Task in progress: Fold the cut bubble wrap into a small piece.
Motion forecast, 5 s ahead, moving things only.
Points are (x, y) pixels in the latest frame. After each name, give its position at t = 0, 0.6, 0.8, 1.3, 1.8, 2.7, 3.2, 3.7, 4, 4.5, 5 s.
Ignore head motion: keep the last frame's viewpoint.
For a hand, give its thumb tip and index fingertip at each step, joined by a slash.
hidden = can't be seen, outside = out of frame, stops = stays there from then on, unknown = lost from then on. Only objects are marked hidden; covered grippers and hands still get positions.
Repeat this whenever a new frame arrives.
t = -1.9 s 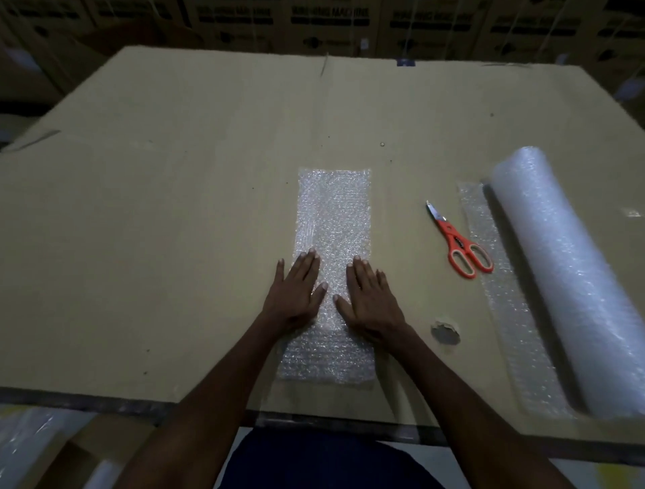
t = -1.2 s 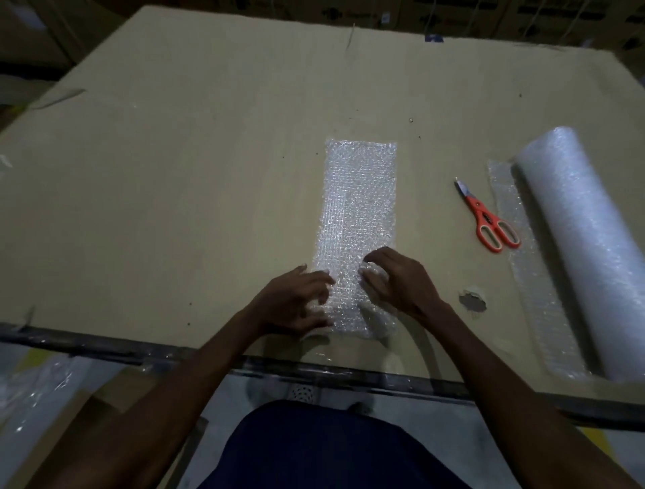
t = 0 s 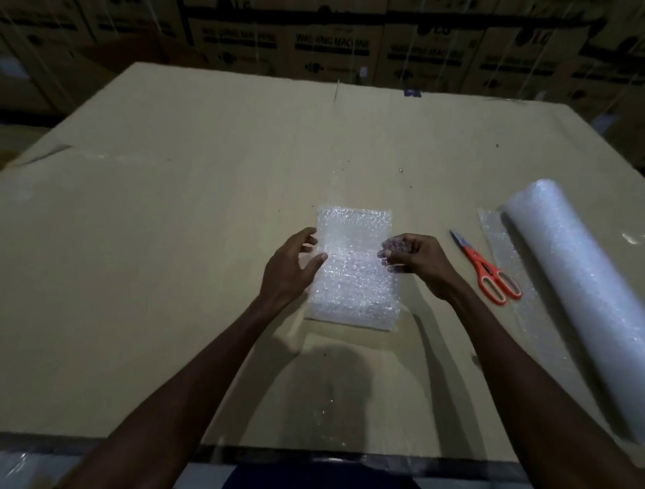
cut bubble wrap piece: (353, 267) (353, 253) (353, 253) (349, 259) (348, 265) (352, 281) (349, 274) (348, 263) (347, 263) (349, 269) (350, 278)
left hand: (325, 254)/(314, 231) (344, 244)/(331, 223) (340, 254)/(326, 237) (337, 262)/(324, 247) (338, 269)/(323, 246) (340, 316)/(341, 312) (327, 272)/(323, 270) (340, 259)/(330, 240) (339, 265)/(330, 253) (334, 276)/(323, 269) (339, 291)/(334, 274)
right hand: (385, 255)/(384, 248) (372, 217)/(379, 208) (373, 213)/(387, 195) (347, 254)/(356, 242) (355, 260)/(360, 241) (380, 317)/(372, 310) (374, 264)/(372, 258) (365, 239)/(363, 232) (366, 236)/(367, 224) (371, 277)/(363, 268) (355, 287)/(358, 266)

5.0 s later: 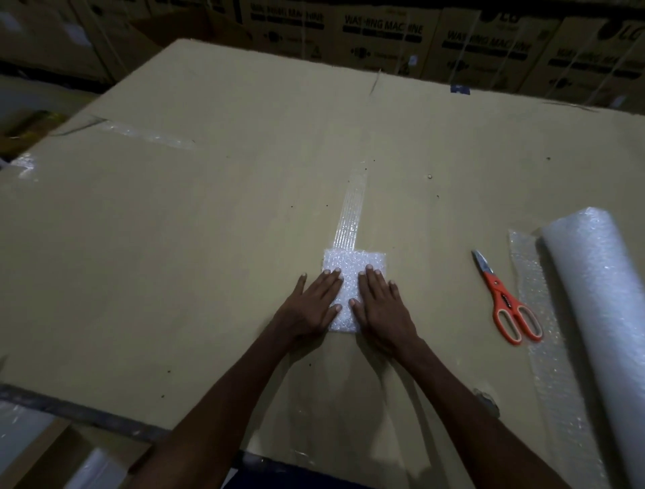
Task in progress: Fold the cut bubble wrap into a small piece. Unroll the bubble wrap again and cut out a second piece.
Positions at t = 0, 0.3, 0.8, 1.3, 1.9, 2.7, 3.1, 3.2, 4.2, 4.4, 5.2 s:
cut bubble wrap piece: (351, 289) (331, 288) (330, 276) (313, 250) (319, 256) (250, 211) stops
bubble wrap roll: (613, 328) (613, 328) (613, 328) (613, 328) (613, 328) (613, 328) (613, 328) (613, 328) (613, 328) (613, 328) (546, 324)
left hand: (336, 301)/(336, 282) (313, 307)/(308, 285) (318, 286)/(314, 268) (302, 240)/(277, 210) (303, 250)/(299, 247) (234, 210)/(234, 195) (230, 213)/(239, 198) (229, 212)/(237, 197) (428, 343)/(431, 316) (500, 383)/(498, 348) (520, 373)/(512, 328)
right hand: (352, 300)/(362, 276) (325, 301)/(339, 280) (344, 267)/(358, 268) (325, 238)/(330, 231) (330, 265)/(335, 251) (261, 215)/(276, 215) (262, 221)/(274, 208) (261, 220)/(273, 205) (494, 344)/(514, 319) (578, 382)/(601, 352) (578, 389)/(612, 336)

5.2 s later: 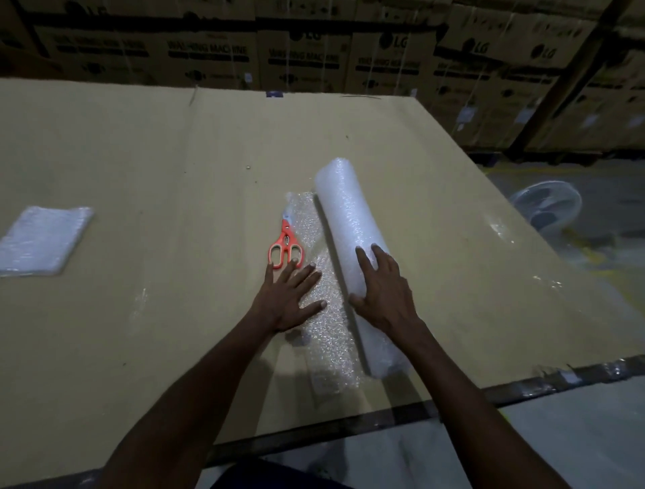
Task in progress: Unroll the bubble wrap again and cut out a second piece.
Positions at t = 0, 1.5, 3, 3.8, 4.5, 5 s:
bubble wrap roll: (363, 262) (417, 266) (424, 264) stops
orange-handled scissors: (286, 240) (286, 240) (273, 238) (228, 253) (367, 337) (409, 443)
left hand: (323, 301)/(318, 269) (342, 310)/(319, 273) (244, 262)/(249, 254) (187, 297)/(191, 282) (321, 352)/(310, 319) (328, 367)/(309, 323)
right hand: (352, 294)/(362, 246) (416, 284)/(419, 242) (258, 262)/(263, 262) (222, 277)/(217, 274) (362, 338)/(346, 357) (409, 469)/(395, 475)

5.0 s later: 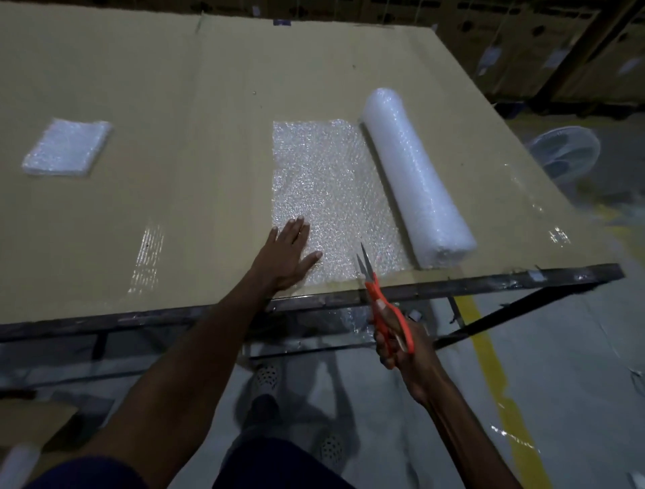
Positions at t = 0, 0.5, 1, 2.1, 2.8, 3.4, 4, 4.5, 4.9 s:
orange-handled scissors: (380, 300) (383, 327) (378, 328) (372, 312) (369, 305) (369, 306) (367, 299) (369, 310) (368, 307)
left hand: (318, 252)/(305, 223) (317, 251)/(305, 224) (320, 239)/(306, 214) (322, 242)/(305, 214) stops
right hand: (374, 303)/(366, 320) (382, 322)/(368, 347) (379, 322)/(365, 348) (364, 317)/(361, 337) (362, 310)/(359, 331) (359, 310)/(359, 333) (359, 301)/(355, 324) (360, 315)/(361, 338) (358, 310)/(360, 331)

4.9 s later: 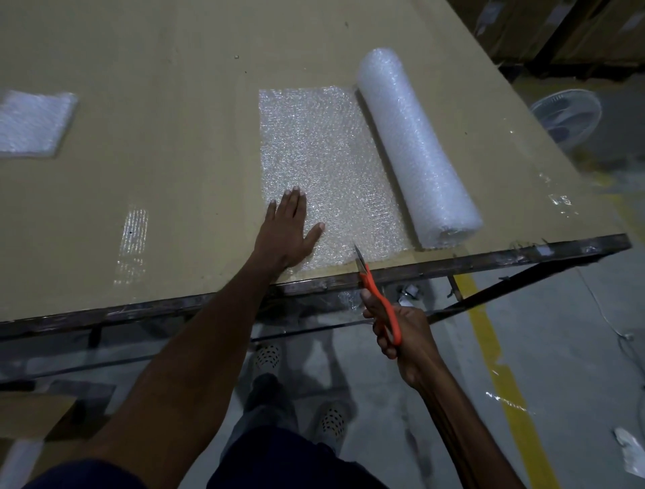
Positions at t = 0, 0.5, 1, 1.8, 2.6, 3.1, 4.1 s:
orange-handled scissors: (373, 291) (376, 291) (372, 284) (367, 268) (366, 274) stops
left hand: (319, 225)/(300, 195) (319, 225)/(299, 195) (319, 226)/(299, 195) (318, 228)/(298, 198) (319, 229)/(298, 199) (320, 214)/(304, 202) (312, 208)/(290, 181)
right hand: (363, 295)/(365, 315) (368, 296)/(366, 319) (362, 286)/(361, 307) (356, 264)/(354, 292) (354, 272)/(356, 297) (358, 268)/(357, 294) (358, 277)/(358, 302)

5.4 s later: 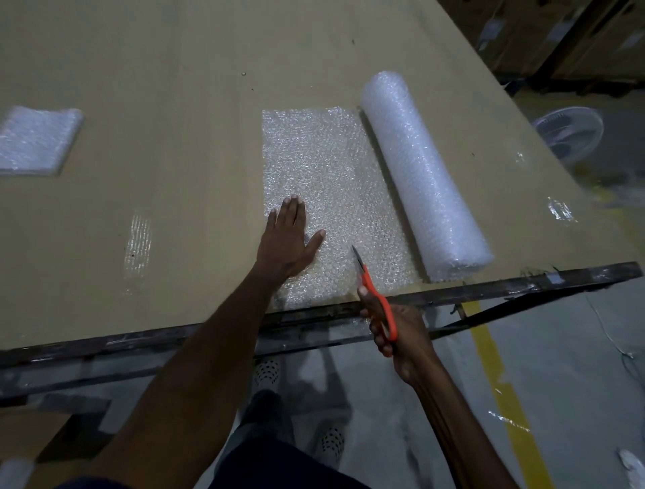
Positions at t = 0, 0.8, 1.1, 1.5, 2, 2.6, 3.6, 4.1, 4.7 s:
orange-handled scissors: (372, 291) (367, 273) (366, 268) (365, 260) (360, 247) (360, 249) (357, 233) (353, 231) (354, 229)
left hand: (320, 232)/(298, 202) (320, 232)/(298, 202) (321, 231)/(298, 202) (321, 231)/(299, 202) (321, 230)/(299, 201) (321, 231)/(299, 202) (304, 194)/(294, 185) (315, 196)/(298, 173) (314, 195)/(298, 170)
right hand: (359, 288)/(360, 313) (352, 269)/(357, 296) (355, 263)/(357, 294) (354, 254)/(353, 284) (349, 244)/(359, 271) (347, 247)/(354, 272) (347, 231)/(351, 257) stops

